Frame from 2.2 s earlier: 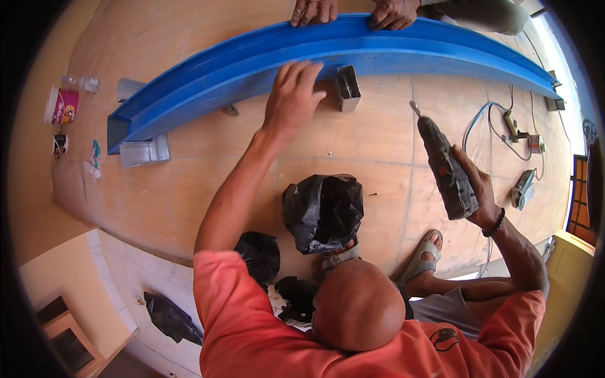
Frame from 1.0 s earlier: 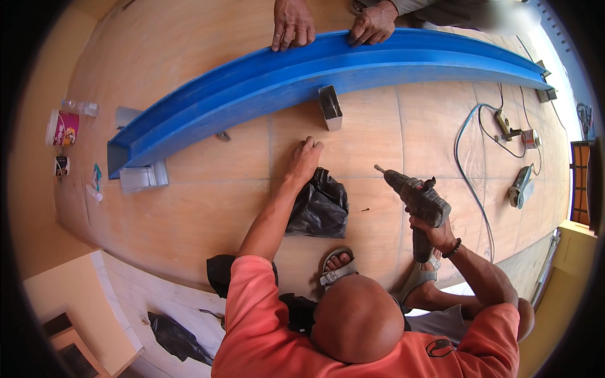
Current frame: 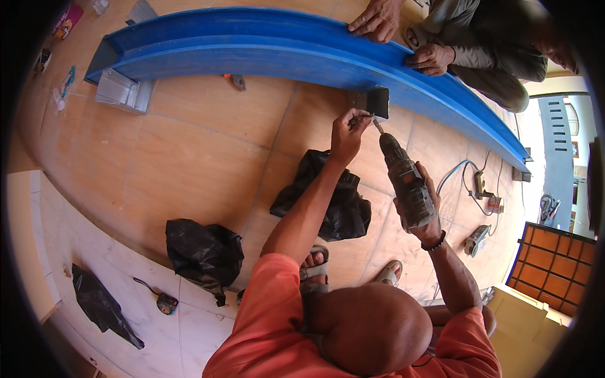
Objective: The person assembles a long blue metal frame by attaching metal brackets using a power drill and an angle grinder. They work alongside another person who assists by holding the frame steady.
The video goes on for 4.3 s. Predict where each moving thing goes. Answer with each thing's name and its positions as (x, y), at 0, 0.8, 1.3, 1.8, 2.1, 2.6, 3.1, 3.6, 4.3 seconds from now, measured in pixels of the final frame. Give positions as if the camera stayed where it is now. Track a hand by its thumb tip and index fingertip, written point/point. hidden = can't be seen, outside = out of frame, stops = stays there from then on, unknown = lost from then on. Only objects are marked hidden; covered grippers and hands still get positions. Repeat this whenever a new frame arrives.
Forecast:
black cordless drill: (406, 181) (388, 188) (382, 189) (387, 199) stops
U-shaped metal bracket: (376, 103) (376, 103) (373, 107) (374, 103) (381, 108) (390, 122) (442, 158) (513, 162) hidden
long blue metal frame: (354, 59) (354, 59) (354, 59) (354, 45) (354, 36) (351, 21) (350, 52) (358, 57) (532, 187)
left hand: (369, 118)/(370, 116) (352, 143)/(338, 112) (368, 127)/(355, 102) (377, 127)/(360, 104) (383, 135)/(362, 110) (376, 174)/(367, 145) (377, 218)/(393, 179) (408, 231)/(437, 184) (552, 302)/(560, 268)
right hand: (396, 201)/(418, 161) (389, 207)/(397, 179) (388, 209)/(387, 179) (440, 97)/(444, 68) (453, 91)/(457, 68) (463, 81)/(465, 63) (426, 83)/(420, 74) (420, 83)/(414, 69) (487, 340)/(484, 340)

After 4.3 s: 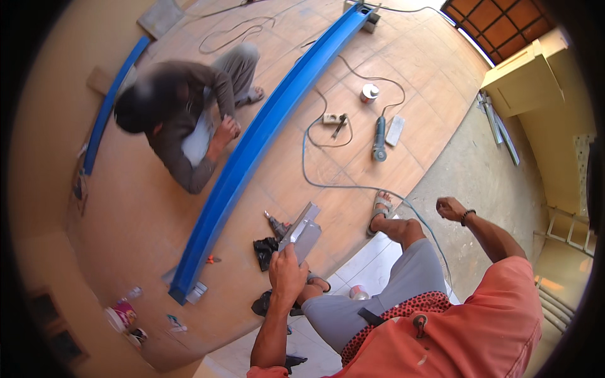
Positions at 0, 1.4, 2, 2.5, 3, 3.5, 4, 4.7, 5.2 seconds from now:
U-shaped metal bracket: (301, 236) (423, 143) (417, 145) (415, 150) (416, 155) (398, 164) (397, 155) (406, 143) (406, 143)
blue corded angle grinder: (380, 139) (380, 139) (371, 148) (373, 146) (387, 111) (395, 102) (395, 92) (396, 91) (394, 95)
left hand: (300, 266)/(289, 250) (445, 154)/(436, 151) (426, 152)/(416, 149) (427, 160)/(418, 158) (432, 165)/(424, 163) (407, 154)/(408, 157) (408, 135)/(403, 138) (391, 102)/(384, 98) (389, 112)/(384, 105)
right hand: (437, 208)/(436, 209) (454, 51)/(447, 51) (376, 133)/(364, 138) (374, 135)/(362, 139) (389, 105)/(381, 114) (394, 97)/(386, 107) (390, 87)/(390, 102) (390, 84)/(394, 100) (393, 89)/(395, 102)

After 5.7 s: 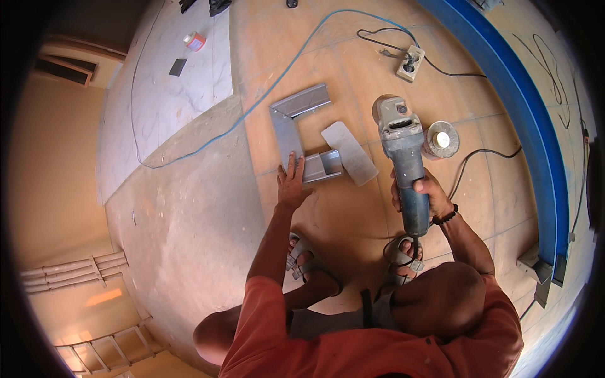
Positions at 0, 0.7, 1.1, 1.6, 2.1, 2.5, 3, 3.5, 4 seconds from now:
U-shaped metal bracket: (294, 137) (271, 133) (260, 132) (255, 153) (271, 151) stops
blue corded angle grinder: (406, 161) (392, 151) (352, 134) (309, 132) (282, 193) (272, 195) (271, 192) stops
left hand: (309, 190)/(299, 157) (241, 152)/(246, 136) (233, 142)/(225, 128) (213, 140)/(220, 140) (209, 154)/(219, 151) (211, 160)/(220, 159) (212, 161)/(221, 156) stops
right hand: (419, 185)/(394, 175) (398, 188)/(387, 160) (355, 173)/(355, 143) (317, 172)/(323, 139) (309, 224)/(318, 188) (296, 223)/(305, 190) (292, 219)/(303, 189) (292, 215)/(304, 186) (288, 218)/(302, 182)

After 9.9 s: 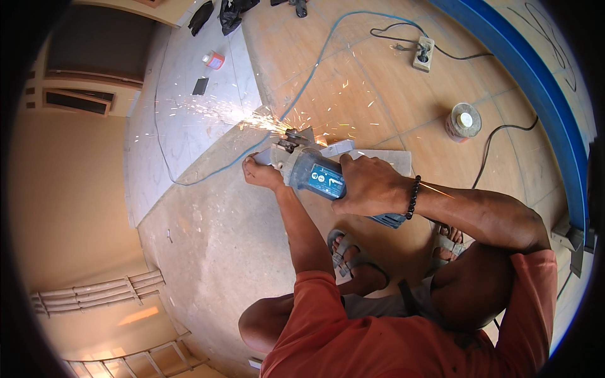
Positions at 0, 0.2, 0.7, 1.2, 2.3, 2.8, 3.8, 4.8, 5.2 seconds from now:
U-shaped metal bracket: (306, 142) (306, 142) (302, 145) (302, 145) (303, 142) (304, 138) (274, 137) (337, 135) (334, 136)
blue corded angle grinder: (321, 177) (322, 177) (320, 179) (321, 179) (323, 177) (326, 175) (332, 135) (415, 120) (406, 144)
left hand: (249, 160)/(257, 153) (249, 160)/(257, 153) (248, 161)/(256, 156) (249, 160)/(257, 157) (248, 160)/(256, 155) (250, 157)/(258, 154) (247, 152)/(254, 144) (352, 166)/(338, 171) (337, 147)/(331, 152)
right hand: (341, 206)/(353, 172) (341, 205)/(353, 172) (341, 206)/(353, 173) (342, 207)/(354, 175) (343, 206)/(356, 175) (345, 205)/(360, 173) (347, 171)/(363, 139) (422, 151)/(432, 131) (417, 169)/(426, 150)

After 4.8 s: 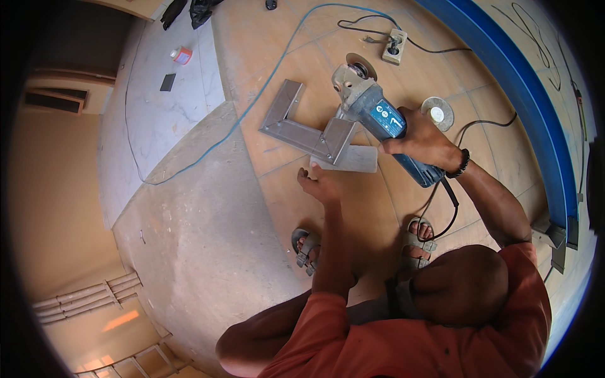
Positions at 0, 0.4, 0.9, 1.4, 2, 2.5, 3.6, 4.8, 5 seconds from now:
blue corded angle grinder: (380, 115) (371, 140) (359, 164) (357, 158) (357, 157) (357, 155) (382, 118) (421, 162) (419, 162)
left hand: (316, 162)/(303, 168) (301, 143)/(296, 148) (294, 150)/(293, 149) (293, 148)/(293, 149) (294, 148)/(294, 149) (293, 148)/(293, 149) (307, 148)/(304, 147) (295, 147)/(280, 151) (294, 146)/(288, 152)
right hand: (387, 148)/(399, 126) (383, 166)/(393, 145) (370, 188)/(381, 168) (368, 183)/(379, 163) (367, 181)/(379, 161) (366, 179)/(378, 161) (387, 143)/(400, 128) (433, 185)/(439, 156) (430, 183)/(435, 154)

